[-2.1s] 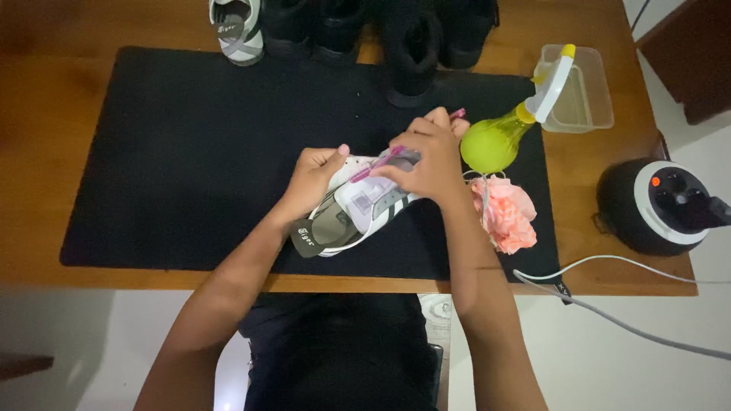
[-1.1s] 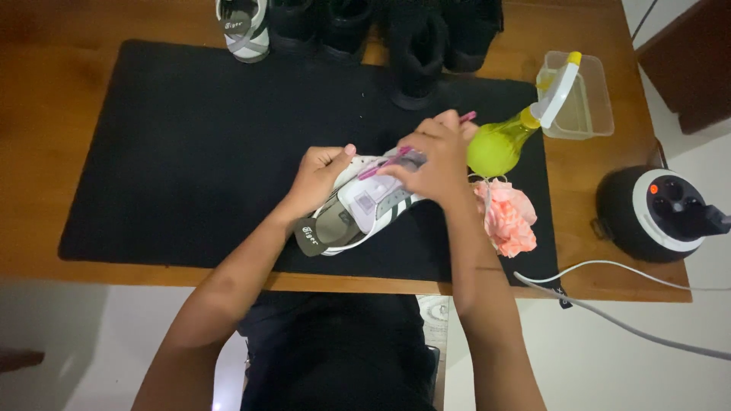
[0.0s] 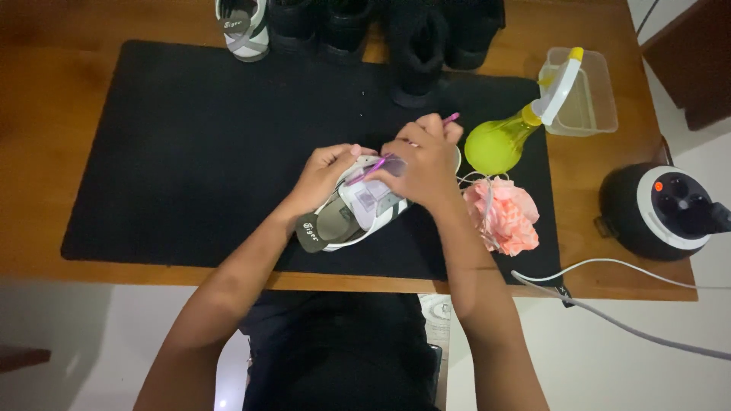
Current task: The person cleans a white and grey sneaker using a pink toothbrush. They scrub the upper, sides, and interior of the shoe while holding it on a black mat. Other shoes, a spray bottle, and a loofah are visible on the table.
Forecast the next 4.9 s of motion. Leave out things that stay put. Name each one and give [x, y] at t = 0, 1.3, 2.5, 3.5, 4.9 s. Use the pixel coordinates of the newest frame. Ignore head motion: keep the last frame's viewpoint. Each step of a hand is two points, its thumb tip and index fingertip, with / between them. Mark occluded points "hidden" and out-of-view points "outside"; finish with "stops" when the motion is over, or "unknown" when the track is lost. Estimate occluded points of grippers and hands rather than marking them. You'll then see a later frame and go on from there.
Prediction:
pink toothbrush: [402, 150] [390, 157] [408, 147] [409, 146] [434, 138]
left hand: [362, 151]/[376, 155] [364, 151]/[375, 160] [367, 145]/[379, 155] [369, 149]/[370, 175] [359, 144]/[378, 140]
right hand: [361, 170]/[385, 155] [349, 185]/[386, 166] [364, 169]/[411, 156] [364, 171]/[405, 158] [402, 154]/[421, 149]

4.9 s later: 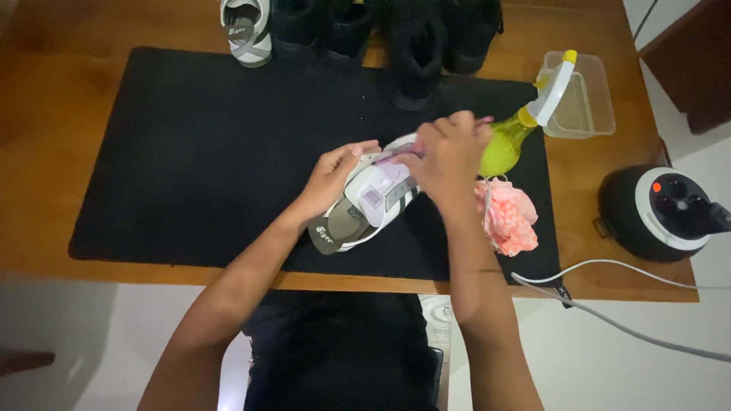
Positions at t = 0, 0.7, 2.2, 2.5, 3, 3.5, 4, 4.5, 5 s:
pink toothbrush: [433, 140] [436, 139] [434, 142] [416, 160] [426, 140] [422, 138] [417, 144] [433, 135] [429, 133]
left hand: [359, 147]/[378, 143] [365, 168]/[378, 145] [368, 174]/[374, 166] [376, 194]/[365, 190] [371, 202]/[368, 180] [374, 202]/[368, 154] [372, 204]/[367, 143] [371, 205]/[380, 160] [369, 204]/[379, 162]
right hand: [402, 156]/[420, 151] [402, 147]/[421, 151] [397, 165]/[433, 143] [396, 146]/[410, 141] [418, 138]/[424, 121] [414, 138]/[416, 121] [408, 140]/[414, 127] [425, 131]/[431, 121] [424, 130]/[427, 123]

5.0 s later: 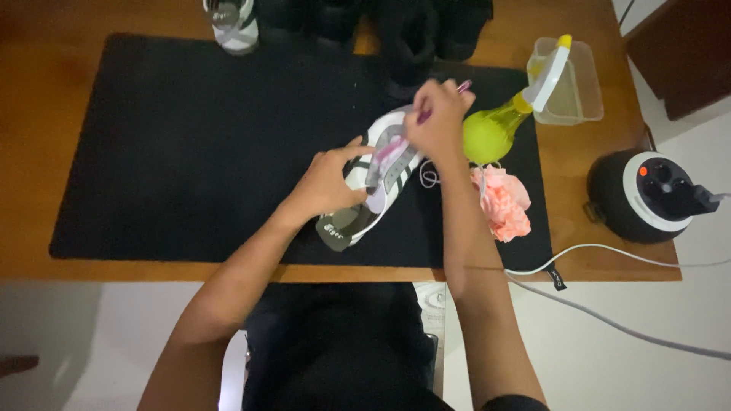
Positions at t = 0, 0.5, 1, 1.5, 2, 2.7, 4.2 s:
pink toothbrush: [423, 120] [415, 126] [408, 136] [410, 129] [414, 129] [408, 136] [425, 119]
left hand: [365, 192]/[374, 149] [366, 184]/[372, 139] [365, 186]/[366, 132] [365, 186]/[367, 136] [366, 184]/[369, 138] [368, 189]/[369, 140] [368, 173]/[368, 141]
right hand: [417, 117]/[421, 110] [409, 120]/[414, 113] [396, 130]/[403, 124] [401, 126]/[408, 119] [405, 124]/[411, 120] [400, 130]/[404, 126] [416, 112]/[420, 106]

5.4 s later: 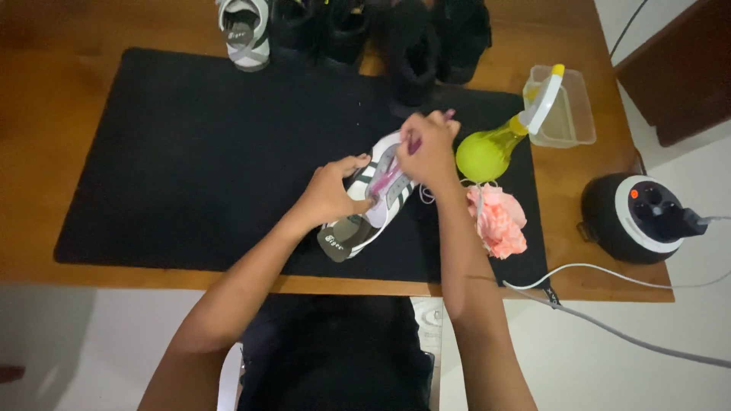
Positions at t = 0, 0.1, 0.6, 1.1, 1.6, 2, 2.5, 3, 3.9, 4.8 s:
white and grey unlaced sneaker: [372, 193] [374, 193] [365, 187] [359, 191] [358, 191] [356, 190] [357, 192] [359, 194] [361, 206] [361, 206]
pink toothbrush: [412, 151] [415, 146] [420, 140] [406, 141] [412, 135] [396, 145] [404, 140] [419, 130] [420, 137] [399, 154]
left hand: [373, 202]/[368, 158] [371, 201]/[369, 158] [344, 185]/[349, 148] [354, 167]/[347, 142] [350, 181]/[354, 144] [352, 182]/[354, 146] [352, 186]/[354, 147] [353, 186]/[350, 149] [348, 173]/[332, 167] [348, 180]/[364, 155]
right hand: [403, 145]/[406, 140] [406, 140]/[409, 134] [419, 127]/[422, 122] [396, 127]/[402, 139] [405, 126]/[408, 136] [387, 138]/[392, 148] [397, 130]/[399, 142] [410, 120]/[415, 133] [413, 130]/[420, 138] [387, 150]/[399, 159]

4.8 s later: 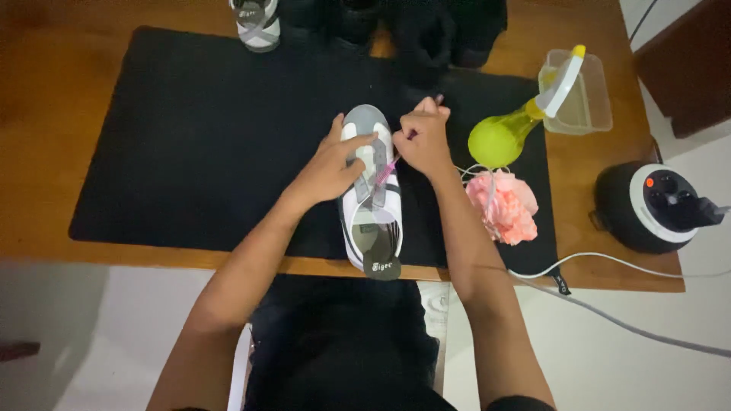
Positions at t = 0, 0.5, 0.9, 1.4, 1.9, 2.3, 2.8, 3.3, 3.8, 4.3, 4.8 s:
pink toothbrush: [410, 137] [408, 146] [413, 132] [425, 126] [423, 127] [415, 129] [422, 125] [414, 129] [406, 132] [417, 128] [426, 128]
left hand: [359, 162]/[375, 137] [358, 161]/[375, 137] [359, 162]/[376, 137] [358, 160]/[355, 117] [360, 161]/[355, 119] [364, 165]/[357, 119] [370, 167]/[361, 121] [380, 174]/[370, 125] [384, 181]/[367, 126] [386, 179]/[368, 125] [378, 174]/[368, 125]
right hand: [398, 133]/[410, 143] [395, 141]/[406, 147] [405, 124]/[415, 134] [421, 116]/[427, 127] [422, 115]/[425, 126] [413, 116]/[414, 127] [418, 112]/[420, 123] [405, 120]/[410, 132] [394, 125]/[401, 135] [408, 119]/[415, 127] [416, 117]/[420, 129]

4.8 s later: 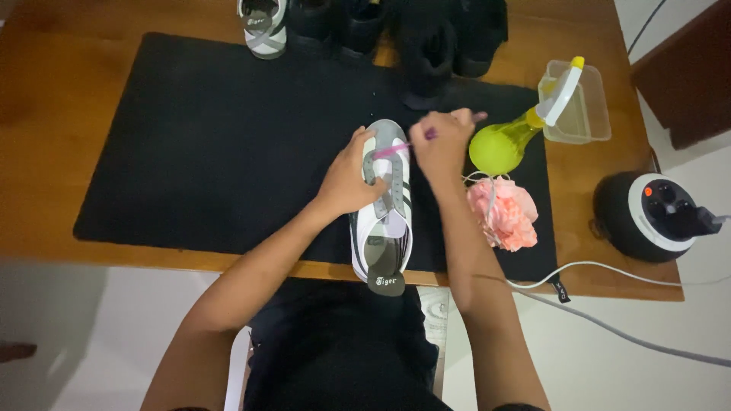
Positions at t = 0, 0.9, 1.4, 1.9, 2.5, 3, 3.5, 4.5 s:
pink toothbrush: [429, 136] [431, 140] [421, 150] [421, 161] [427, 152] [427, 140] [410, 143] [410, 149]
left hand: [382, 180]/[372, 131] [362, 182]/[390, 147] [361, 182]/[392, 154] [365, 184]/[393, 158] [369, 182]/[397, 158] [383, 198]/[390, 139] [385, 198]/[382, 139] [375, 237]/[379, 135]
right hand: [420, 124]/[424, 136] [427, 129]/[434, 139] [410, 145]/[423, 154] [408, 157]/[423, 166] [409, 151]/[423, 158] [418, 128]/[429, 141] [397, 139]/[406, 149] [394, 142]/[406, 155]

